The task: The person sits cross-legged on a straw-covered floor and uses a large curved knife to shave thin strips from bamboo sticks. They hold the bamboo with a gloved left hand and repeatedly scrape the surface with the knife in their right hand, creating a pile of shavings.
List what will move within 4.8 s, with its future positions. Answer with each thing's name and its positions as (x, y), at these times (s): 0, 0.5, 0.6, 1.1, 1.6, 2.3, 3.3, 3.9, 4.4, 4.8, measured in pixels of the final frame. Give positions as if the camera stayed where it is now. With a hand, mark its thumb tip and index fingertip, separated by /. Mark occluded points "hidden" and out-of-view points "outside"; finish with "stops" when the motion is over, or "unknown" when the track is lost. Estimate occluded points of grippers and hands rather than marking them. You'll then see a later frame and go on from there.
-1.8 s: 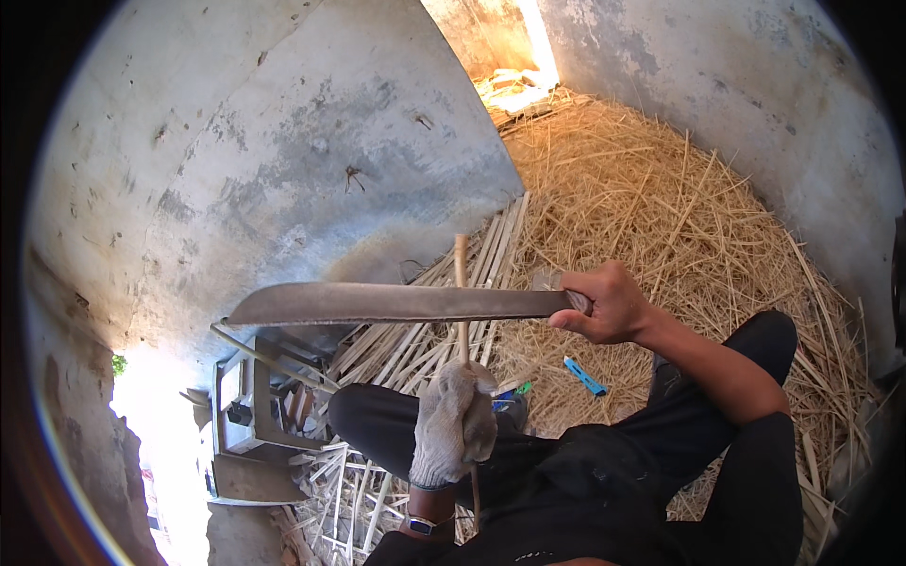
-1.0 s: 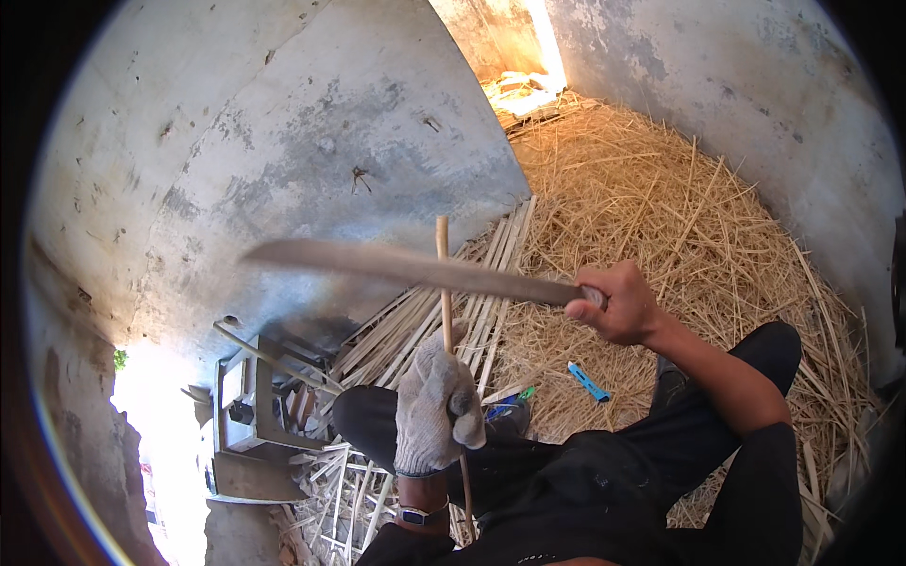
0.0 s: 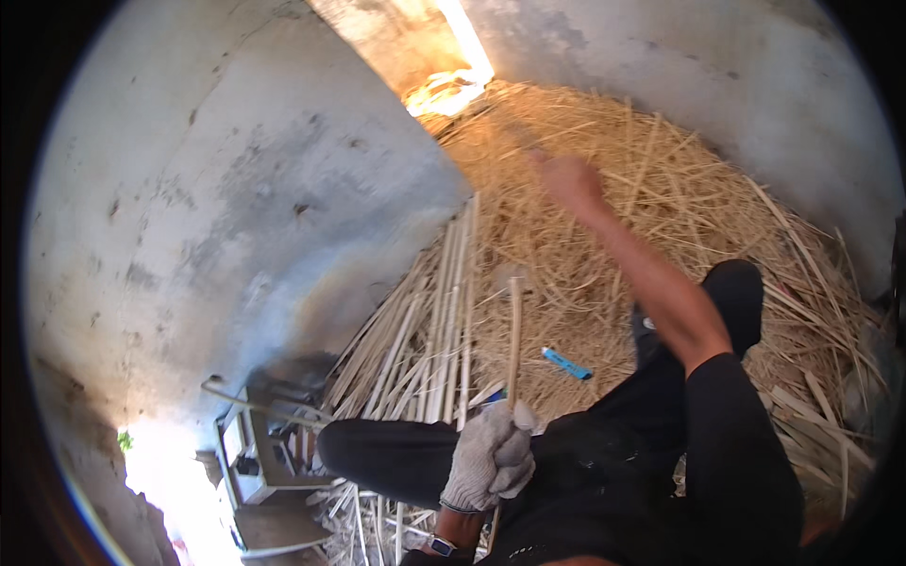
large curved machete knife: (521, 139) (386, 242) (358, 303) (460, 232) (420, 191) (542, 128) (499, 183) (419, 293) (576, 146) (420, 353)
long thin bamboo stick: (511, 389) (397, 363) (399, 367) (448, 377) (419, 373) (451, 398) (435, 373) (440, 376) (426, 399) (450, 385)
left hand: (478, 398)/(499, 415) (391, 371)/(419, 376) (389, 372)/(418, 386) (455, 399)/(474, 428) (408, 377)/(445, 393) (449, 422)/(471, 438) (440, 389)/(448, 376) (446, 392)/(450, 382) (437, 407)/(446, 397) (454, 399)/(453, 383)
right hand: (529, 174)/(555, 207) (491, 282)/(523, 276) (487, 317)/(518, 292) (495, 242)/(537, 236) (521, 247)/(557, 257) (567, 182)/(593, 223) (553, 234)/(577, 261) (511, 307)/(557, 288) (593, 188)/(613, 225) (514, 354)/(554, 321)

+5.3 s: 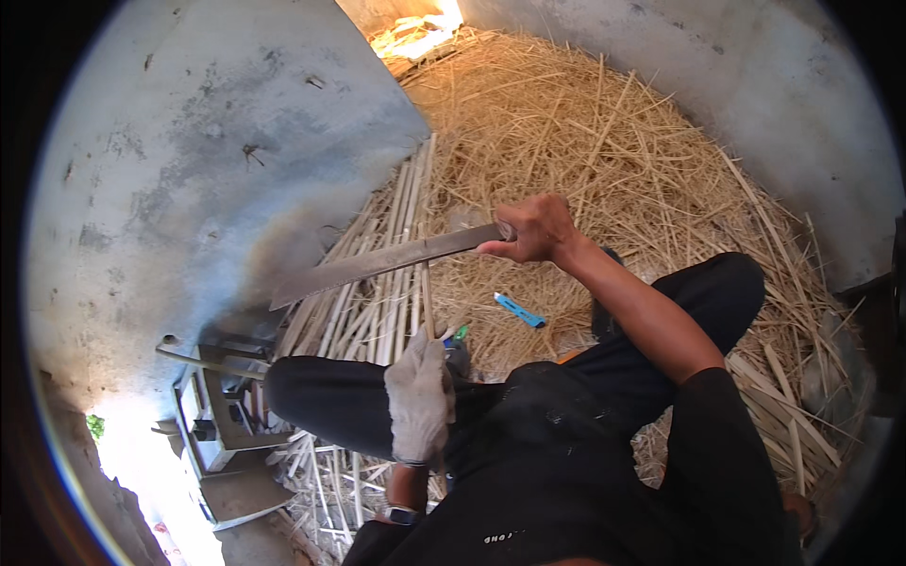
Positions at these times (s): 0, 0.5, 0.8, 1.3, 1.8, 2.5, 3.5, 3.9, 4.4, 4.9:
large curved machete knife: (403, 255) (514, 69) (385, 290) (389, 263) (391, 135) (492, 65) (470, 90) (412, 121) (444, 115) (330, 274)
long thin bamboo stick: (429, 328) (434, 312) (384, 310) (414, 329) (416, 314) (467, 333) (446, 373) (383, 306) (418, 354) (373, 314)
left hand: (441, 346)/(449, 331) (431, 317)/(443, 306) (388, 321)/(409, 320) (418, 347)/(437, 335) (410, 327)/(437, 322) (464, 378)/(468, 359) (442, 372)/(437, 385) (375, 315)/(411, 311) (416, 361)/(432, 349) (368, 324)/(399, 332)
right hand: (479, 243)/(520, 226) (540, 121)/(567, 163) (493, 290)/(529, 265) (482, 228)/(522, 208) (504, 190)/(548, 194) (528, 119)/(561, 154) (510, 143)/(550, 175) (515, 185)/(550, 209) (498, 161)/(531, 186) (477, 278)/(509, 252)

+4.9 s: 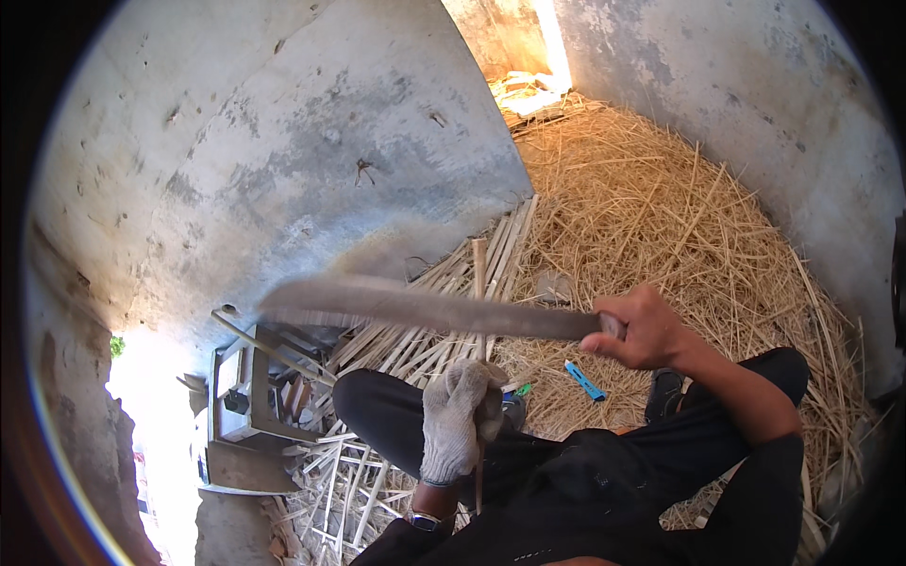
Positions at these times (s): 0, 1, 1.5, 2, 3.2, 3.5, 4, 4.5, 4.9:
large curved machete knife: (446, 311) (605, 187) (600, 227) (590, 217) (553, 92) (471, 98) (516, 187) (524, 170) (529, 202)
long thin bamboo stick: (480, 357) (332, 248) (259, 185) (353, 185) (380, 102) (384, 83) (398, 98) (426, 81) (427, 103)
left hand: (475, 365)/(498, 378) (76, 344)/(71, 324) (124, 181)/(114, 167) (270, 150)/(268, 129) (248, 3)/outside outside outside outside outside
right hand: (581, 346)/(605, 329) (623, 239)/(642, 248) (622, 269)/(641, 278) (614, 264)/(635, 276) (613, 247)/(584, 227) (551, 245)/(511, 196) (581, 280)/(544, 264) (594, 284)/(548, 266) (577, 309)/(545, 293)

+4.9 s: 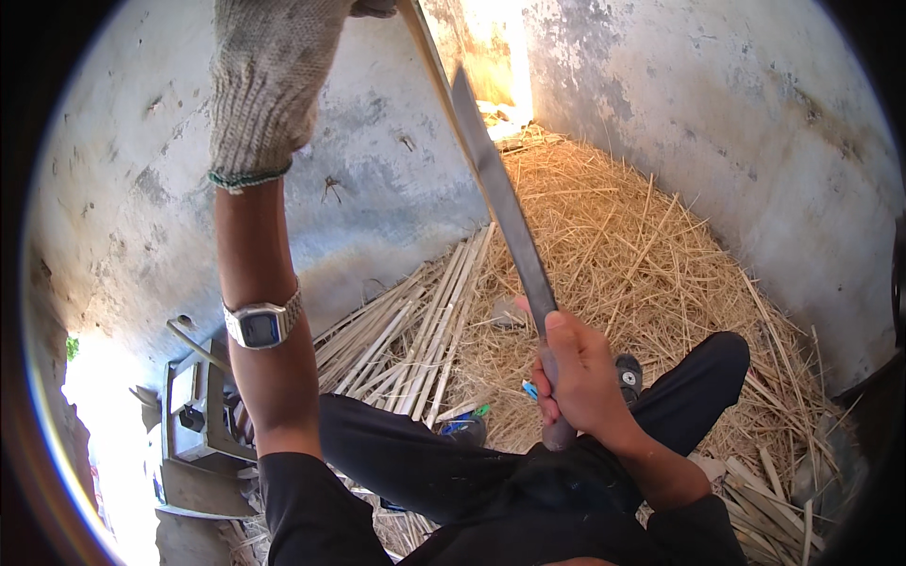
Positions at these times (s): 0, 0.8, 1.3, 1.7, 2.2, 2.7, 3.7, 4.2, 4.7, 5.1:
large curved machete knife: (510, 224) (616, 169) (700, 47) (573, 96) (464, 322) (469, 347) (532, 235) (469, 279) (461, 329) (455, 328)
long thin bamboo stick: (456, 127) (447, 127) (201, 89) (349, 186) (477, 299) (472, 324) (502, 344) (476, 334) (490, 334) (470, 370)
left hand: outside (445, 86)/(485, 113) unknown
right hand: (553, 317)/(520, 306) (638, 306)/(608, 278) (746, 177)/(656, 203) (625, 218)/(587, 263) (561, 335)/(587, 313) (558, 355)/(588, 336) (555, 261)/(594, 281) (567, 310)/(587, 321) (540, 341)/(582, 336) (639, 202)/(648, 238)

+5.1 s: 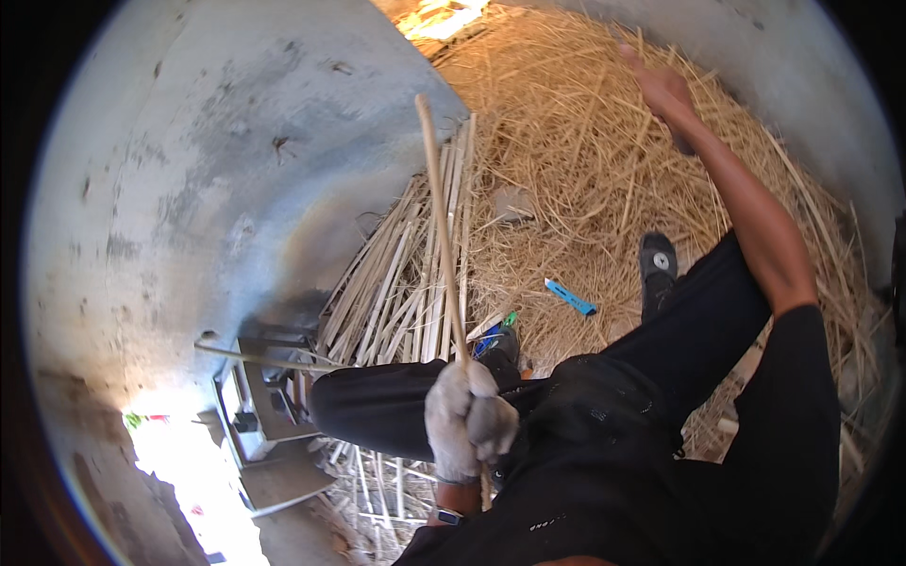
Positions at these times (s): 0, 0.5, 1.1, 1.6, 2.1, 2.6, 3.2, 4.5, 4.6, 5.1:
large curved machete knife: (424, 266) (417, 265) (533, 54) (427, 301) (512, 55) (504, 134) (438, 119) (434, 286) (433, 192) (457, 117)
long thin bamboo stick: (454, 311) (445, 287) (475, 280) (439, 263) (511, 287) (435, 278) (483, 284) (441, 274) (460, 293) (459, 285)
left hand: (466, 365)/(484, 371) (435, 342)/(443, 372) (466, 360)/(502, 349) (431, 317)/(466, 344) (492, 336)/(501, 388) (424, 313)/(466, 309) (477, 321)/(505, 317) (451, 297)/(470, 309) (471, 310)/(484, 311) (456, 329)/(489, 335)
right hand: (625, 53)/(648, 96) (551, 277)/(577, 255) (586, 105)/(616, 156) (559, 286)/(586, 246) (561, 100)/(605, 143) (574, 174)/(601, 202) (540, 157)/(597, 190) (508, 280)/(568, 247) (497, 196)/(568, 206) (543, 153)/(596, 181)

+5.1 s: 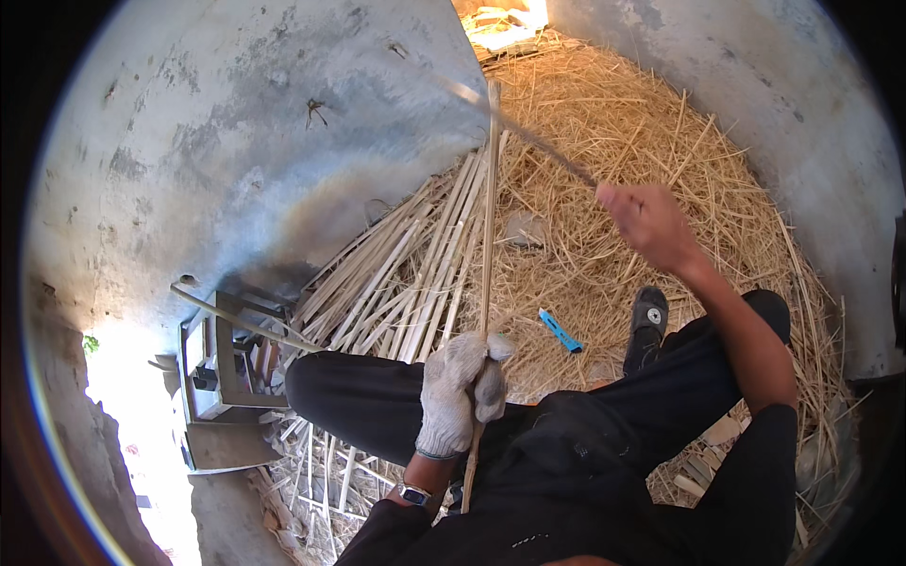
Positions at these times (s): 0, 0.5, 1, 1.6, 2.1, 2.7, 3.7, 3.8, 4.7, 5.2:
large curved machete knife: (524, 133) (429, 315) (505, 140) (674, 35) (436, 224) (494, 134) (434, 284) (434, 296) (613, 21) (414, 295)
long thin bamboo stick: (484, 297) (480, 280) (500, 305) (479, 321) (472, 290) (477, 322) (463, 310) (449, 275) (473, 314) (465, 273)
left hand: (471, 339)/(501, 352) (471, 349)/(487, 335) (507, 352)/(507, 358) (473, 362)/(496, 360) (466, 350)/(494, 337) (467, 360)/(495, 354) (442, 346)/(489, 360) (438, 317)/(489, 329) (471, 372)/(496, 361) (456, 341)/(482, 343)
right hand: (598, 193)/(633, 231) (554, 331)/(590, 295) (560, 184)/(611, 209) (676, 84)/(683, 130) (568, 286)/(598, 272) (547, 181)/(597, 212) (554, 300)/(590, 270) (556, 308)/(592, 278) (647, 106)/(654, 162) (555, 309)/(594, 272)

